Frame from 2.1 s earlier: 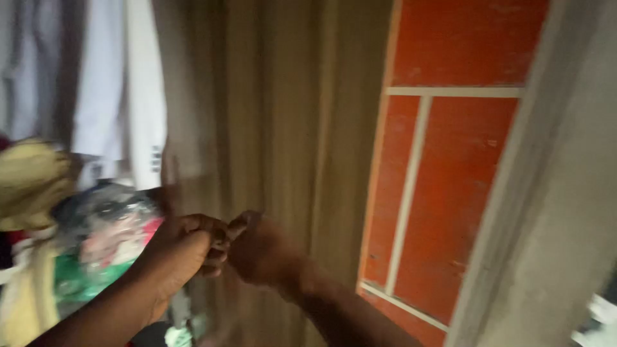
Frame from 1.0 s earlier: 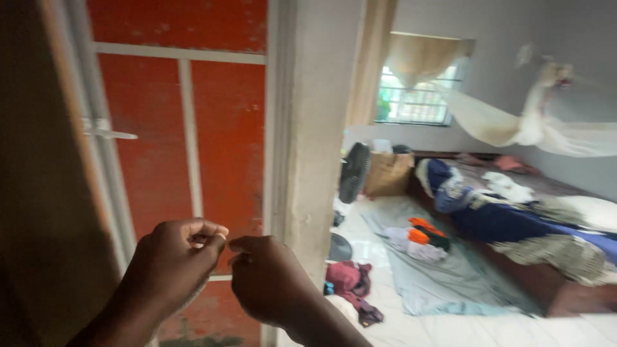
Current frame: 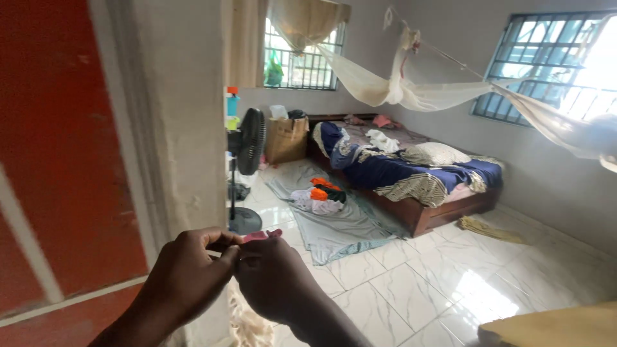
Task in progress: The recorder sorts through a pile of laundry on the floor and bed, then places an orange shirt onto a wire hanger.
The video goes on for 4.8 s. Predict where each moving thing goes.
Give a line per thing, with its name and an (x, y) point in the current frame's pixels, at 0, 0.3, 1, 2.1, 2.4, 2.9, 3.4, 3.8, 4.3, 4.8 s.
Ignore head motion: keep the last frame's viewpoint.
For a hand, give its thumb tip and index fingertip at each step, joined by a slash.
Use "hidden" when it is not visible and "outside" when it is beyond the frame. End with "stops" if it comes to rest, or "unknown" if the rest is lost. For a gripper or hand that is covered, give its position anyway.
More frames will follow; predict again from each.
left hand: (240, 248)/(236, 248) (293, 227)/(285, 223) (337, 211)/(331, 207) (323, 172)/(319, 169) (330, 169)/(326, 167) (345, 156)/(341, 154) (347, 155)/(342, 154) (338, 143)/(335, 142) (332, 133)/(329, 131) (335, 128)/(331, 127)
right hand: (240, 268)/(242, 276) (298, 252)/(297, 254) (351, 219)/(353, 210) (335, 174)/(336, 171) (339, 171)/(339, 171) (354, 158)/(355, 156) (354, 158)/(353, 157) (346, 149)/(342, 146) (339, 134)/(334, 133) (342, 129)/(340, 125)

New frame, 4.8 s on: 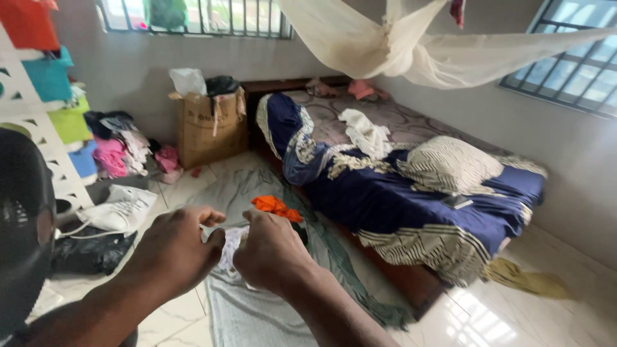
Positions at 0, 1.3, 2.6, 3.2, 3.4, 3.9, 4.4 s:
left hand: (225, 232)/(217, 218) (236, 166)/(228, 158) (210, 111)/(204, 97) (215, 95)/(210, 89) (215, 90)/(210, 88) (205, 90)/(200, 87) (193, 75)/(190, 77)
right hand: (249, 249)/(249, 216) (256, 175)/(249, 162) (214, 94)/(213, 98) (221, 82)/(217, 83) (229, 89)/(222, 84) (214, 89)/(211, 87) (191, 78)/(189, 77)

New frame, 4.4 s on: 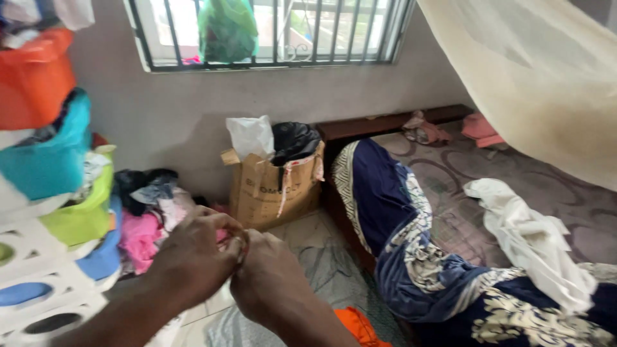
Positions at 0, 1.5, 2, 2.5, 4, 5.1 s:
left hand: (246, 239)/(239, 229) (336, 198)/(332, 183) (380, 201)/(378, 192) (398, 194)/(400, 185) (389, 261)/(399, 255) (405, 284)/(416, 282)
right hand: (240, 262)/(236, 245) (352, 202)/(355, 185) (386, 204)/(400, 194) (401, 203)/(414, 201) (389, 294)/(429, 305) (386, 333)/outside

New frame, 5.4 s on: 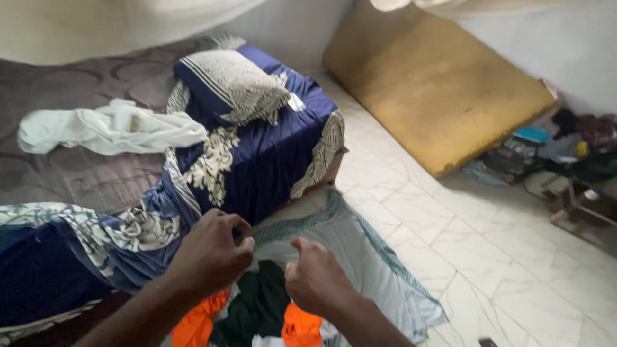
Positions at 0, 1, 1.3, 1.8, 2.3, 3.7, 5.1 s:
orange polo shirt: (302, 327) (302, 327) (302, 327) (302, 327) (324, 304) (334, 262) (285, 210)
left hand: (252, 244)/(244, 234) (271, 293)/(262, 291) (283, 299)/(275, 296) (282, 305)/(280, 304) (287, 310)/(287, 306) (305, 282)/(301, 282) (284, 111)/(290, 125)
right hand: (289, 265)/(296, 242) (298, 303)/(297, 285) (307, 306)/(312, 293) (321, 310)/(327, 299) (313, 321)/(316, 306) (322, 292)/(316, 283) (287, 145)/(287, 159)

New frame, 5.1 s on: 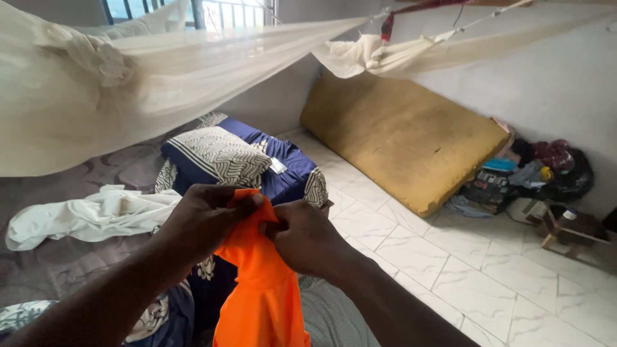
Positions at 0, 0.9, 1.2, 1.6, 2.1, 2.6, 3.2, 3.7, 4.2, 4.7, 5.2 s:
orange polo shirt: (258, 284) (272, 236) (264, 235) (247, 234) (256, 254) (252, 255) (237, 258) (213, 275) (210, 274) (227, 276) (242, 269)
left hand: (259, 202)/(266, 209) (262, 202)/(261, 206) (242, 168)/(257, 166) (218, 144)/(231, 147) (242, 191)/(226, 183) (267, 194)/(259, 198) (229, 202)/(242, 205) (227, 178)/(236, 192) (215, 181)/(222, 194) (221, 186)/(216, 190) (225, 226)/(240, 205)
right hand: (264, 227)/(266, 236) (259, 153)/(269, 163) (252, 173)/(269, 175) (253, 209)/(260, 214) (255, 180)/(253, 188) (257, 170)/(263, 177) (250, 186)/(249, 186) (233, 240)/(237, 193) (235, 194)/(245, 197) (223, 195)/(257, 201) (234, 215)/(262, 207)

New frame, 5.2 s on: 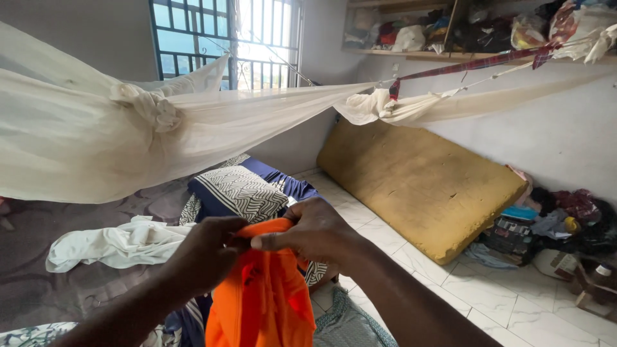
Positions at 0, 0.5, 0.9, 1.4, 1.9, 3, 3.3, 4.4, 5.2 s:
orange polo shirt: (261, 291) (254, 283) (253, 279) (249, 277) (247, 277) (231, 268) (230, 273) (238, 273) (230, 263)
left hand: (247, 255)/(261, 238) (256, 221)/(255, 235) (234, 246)/(235, 240) (240, 227)/(239, 224) (223, 239)/(236, 230) (234, 191)/(239, 222) (251, 199)/(256, 212) (256, 196)/(263, 212) (255, 205)/(263, 210)
right hand: (258, 245)/(279, 240) (284, 230)/(289, 225) (295, 211)/(300, 209) (301, 210)/(309, 205) (302, 202)/(306, 199) (281, 203)/(276, 200) (250, 228)/(237, 232) (311, 316)/(302, 320) (315, 245)/(311, 246)

